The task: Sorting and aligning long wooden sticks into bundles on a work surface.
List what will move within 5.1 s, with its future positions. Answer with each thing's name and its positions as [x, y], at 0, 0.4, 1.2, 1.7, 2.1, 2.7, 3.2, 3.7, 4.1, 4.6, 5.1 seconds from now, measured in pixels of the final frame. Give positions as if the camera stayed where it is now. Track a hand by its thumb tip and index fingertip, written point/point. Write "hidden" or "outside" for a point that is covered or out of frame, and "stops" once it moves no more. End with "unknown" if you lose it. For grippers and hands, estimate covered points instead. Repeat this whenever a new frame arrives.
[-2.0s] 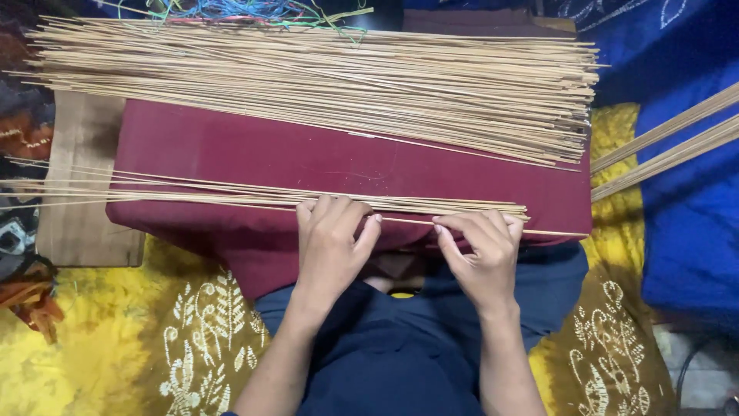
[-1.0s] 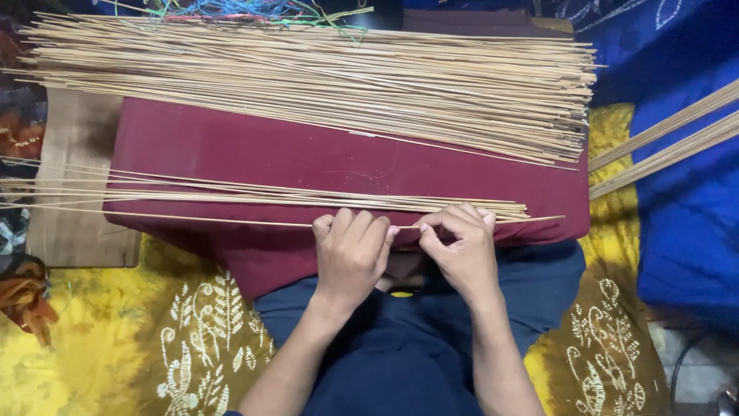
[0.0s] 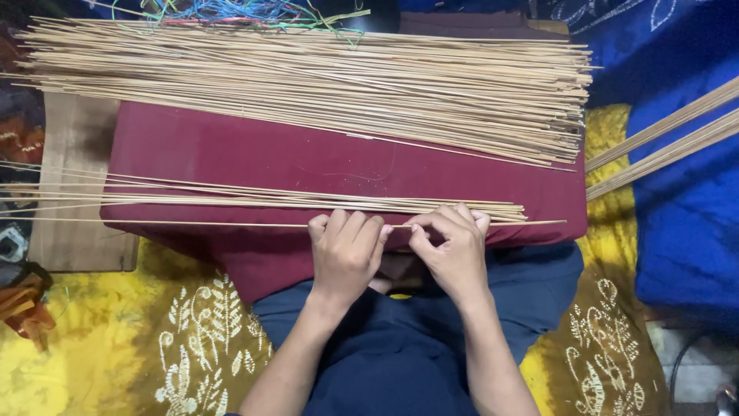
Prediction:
single thin wooden stick: [294, 225] [295, 218] [299, 212] [284, 206] [270, 216] [267, 223] [328, 211] [373, 229] [339, 209] [387, 224] [432, 231]
left hand: [390, 222]/[382, 219] [371, 213]/[363, 211] [382, 216]/[376, 212] [355, 210]/[350, 208] [404, 224]/[395, 219] [386, 221]/[372, 218] [343, 208]/[331, 209] [397, 230]/[383, 230] [310, 210]/[298, 214] [371, 221]/[364, 219] [363, 229]/[358, 228]
right hand: [411, 226]/[408, 226] [442, 218]/[439, 217] [432, 221]/[433, 221] [478, 221]/[473, 218] [453, 230]/[452, 226] [446, 231]/[442, 228] [484, 222]/[479, 223] [417, 233]/[415, 233] [483, 220]/[481, 221] [433, 232]/[428, 230] [433, 231]/[429, 231]

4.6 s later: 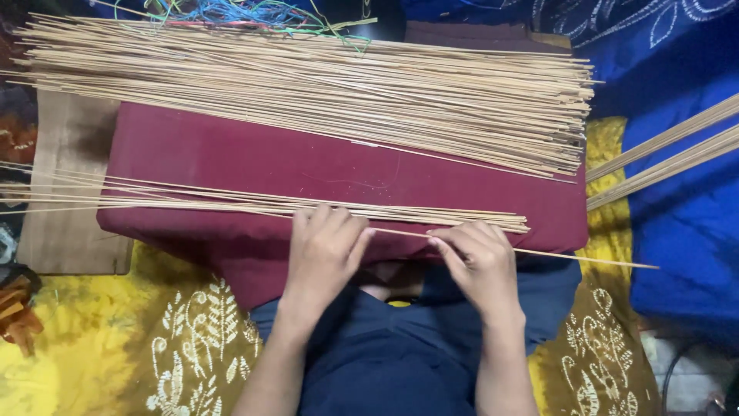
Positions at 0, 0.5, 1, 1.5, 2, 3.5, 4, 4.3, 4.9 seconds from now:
single thin wooden stick: [390, 231] [435, 238] [488, 241] [399, 236] [345, 229] [277, 217] [324, 228] [350, 226] [274, 226]
left hand: [375, 227]/[368, 225] [366, 235]/[361, 235] [374, 242]/[367, 243] [345, 232]/[339, 232] [340, 227]/[332, 227] [367, 223]/[362, 219] [362, 228]/[356, 228] [353, 222]/[346, 222] [352, 224]/[347, 223]
right hand: [435, 240]/[431, 237] [435, 238]/[431, 238] [421, 244]/[421, 244] [412, 238]/[412, 237] [452, 232]/[449, 231] [477, 231]/[466, 229] [448, 241]/[438, 241] [460, 236]/[449, 236] [453, 232]/[454, 237]

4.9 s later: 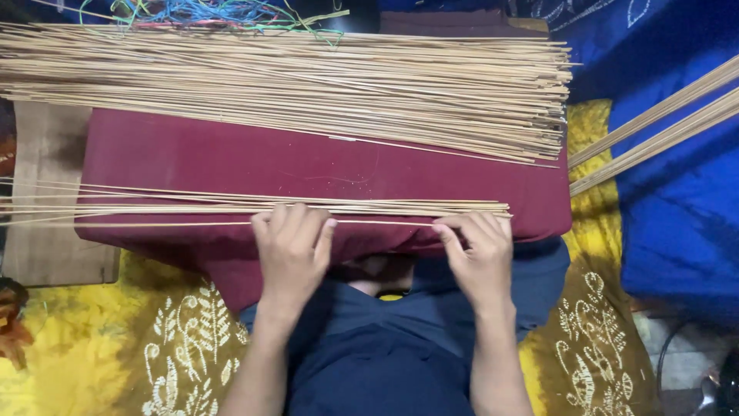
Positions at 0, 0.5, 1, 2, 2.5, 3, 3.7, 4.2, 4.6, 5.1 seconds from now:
small bundle of wooden sticks: [245, 205] [240, 205] [242, 208] [228, 199] [243, 201] [233, 208] [249, 214] [235, 210] stops
left hand: [334, 219]/[329, 218] [312, 194]/[307, 197] [310, 197]/[306, 199] [327, 209]/[306, 193] [304, 199]/[293, 202] [343, 208]/[322, 189] [314, 198]/[304, 216] [311, 190]/[301, 209] [353, 221]/[323, 219] [350, 216]/[325, 209]
right hand: [436, 222]/[437, 227] [468, 203]/[463, 201] [468, 235]/[476, 203] [472, 208]/[470, 198] [577, 185]/[533, 147] [548, 190]/[509, 161] [564, 187]/[524, 162] [441, 235]/[433, 226] [446, 221]/[448, 205] [451, 204]/[444, 204]

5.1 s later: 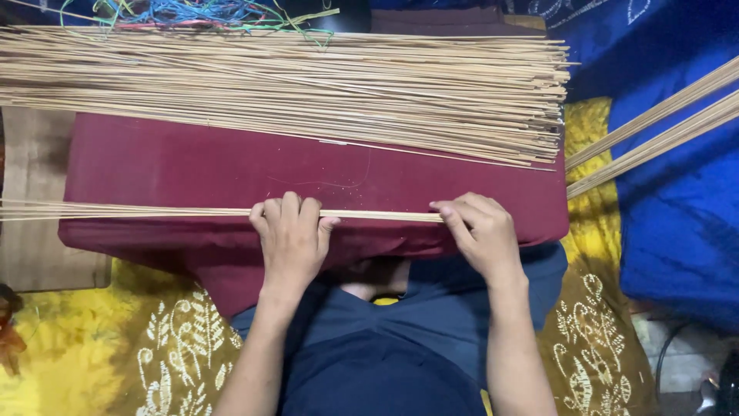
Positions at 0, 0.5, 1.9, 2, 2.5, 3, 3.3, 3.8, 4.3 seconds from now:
small bundle of wooden sticks: [222, 213] [215, 207] [203, 211] [203, 212] [211, 215] [218, 214] stops
single thin wooden stick: hidden hidden hidden hidden hidden [294, 144] [297, 146] [295, 135] [280, 178]
left hand: [340, 221]/[316, 212] [333, 216]/[319, 206] [321, 212]/[319, 209] [321, 212]/[319, 209] [322, 214]/[322, 207] [323, 162]/[320, 155] [311, 153]/[309, 145] [312, 137]/[308, 135] [300, 178]/[290, 173]
right hand: [441, 207]/[435, 208] [434, 219]/[441, 211] [447, 220]/[443, 214] [451, 222]/[443, 215] [453, 224]/[442, 210] [438, 173]/[433, 160] [436, 172]/[434, 166] [444, 156]/[444, 151] [472, 186]/[475, 185]

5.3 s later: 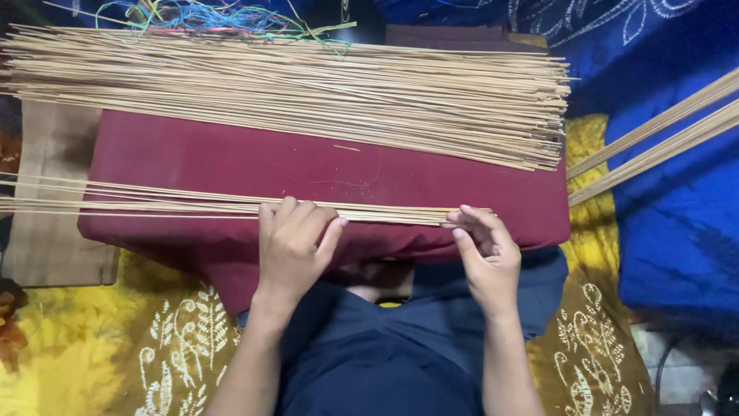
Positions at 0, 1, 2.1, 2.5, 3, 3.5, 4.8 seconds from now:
single thin wooden stick: [275, 217] [269, 217] [280, 220] [284, 218] [283, 213] [297, 190] [303, 228]
left hand: [345, 216]/[338, 216] [372, 226]/[363, 226] [408, 229]/[406, 241] [379, 216]/[381, 232] [328, 204]/[330, 219] [328, 195]/[327, 181] [380, 232]/[378, 236]
right hand: [457, 231]/[462, 207] [436, 242]/[434, 235] [439, 247]/[436, 245] [447, 242]/[445, 240] [474, 237]/[471, 236] [504, 232]/[504, 229] [439, 241]/[437, 240]

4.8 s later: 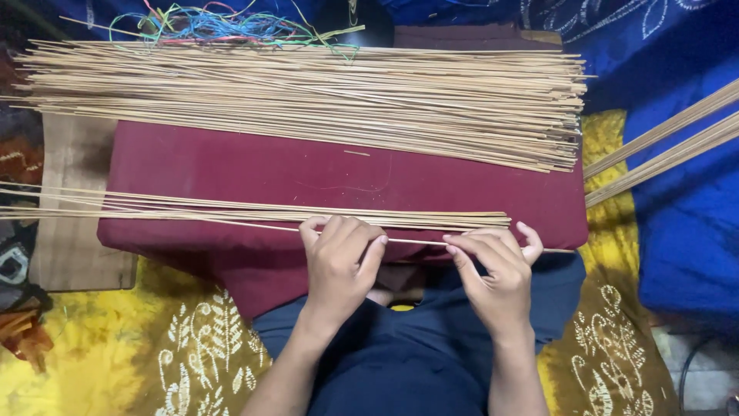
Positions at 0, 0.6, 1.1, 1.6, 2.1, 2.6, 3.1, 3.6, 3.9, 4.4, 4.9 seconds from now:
single thin wooden stick: [312, 231] [320, 225] [325, 223] [326, 224] [309, 236] [290, 235] [275, 235] [275, 237] [289, 237] [291, 225] [292, 236]
left hand: [388, 234]/[387, 238] [350, 212]/[357, 231] [397, 221]/[393, 230] [364, 203]/[366, 227] [391, 242]/[386, 238] [369, 235]/[365, 238] [378, 235]/[375, 238] [381, 236]/[376, 238] [377, 235]/[371, 235] [427, 241]/[420, 233] [411, 231]/[408, 246]
right hand: [448, 243]/[446, 241] [458, 241]/[456, 240] [454, 243]/[454, 239] [452, 243]/[449, 242] [447, 247]/[462, 221] [458, 244]/[466, 225] [441, 234]/[440, 238] [454, 227]/[451, 235] [464, 235]/[463, 231] [444, 240]/[444, 240] [439, 246]/[439, 248]

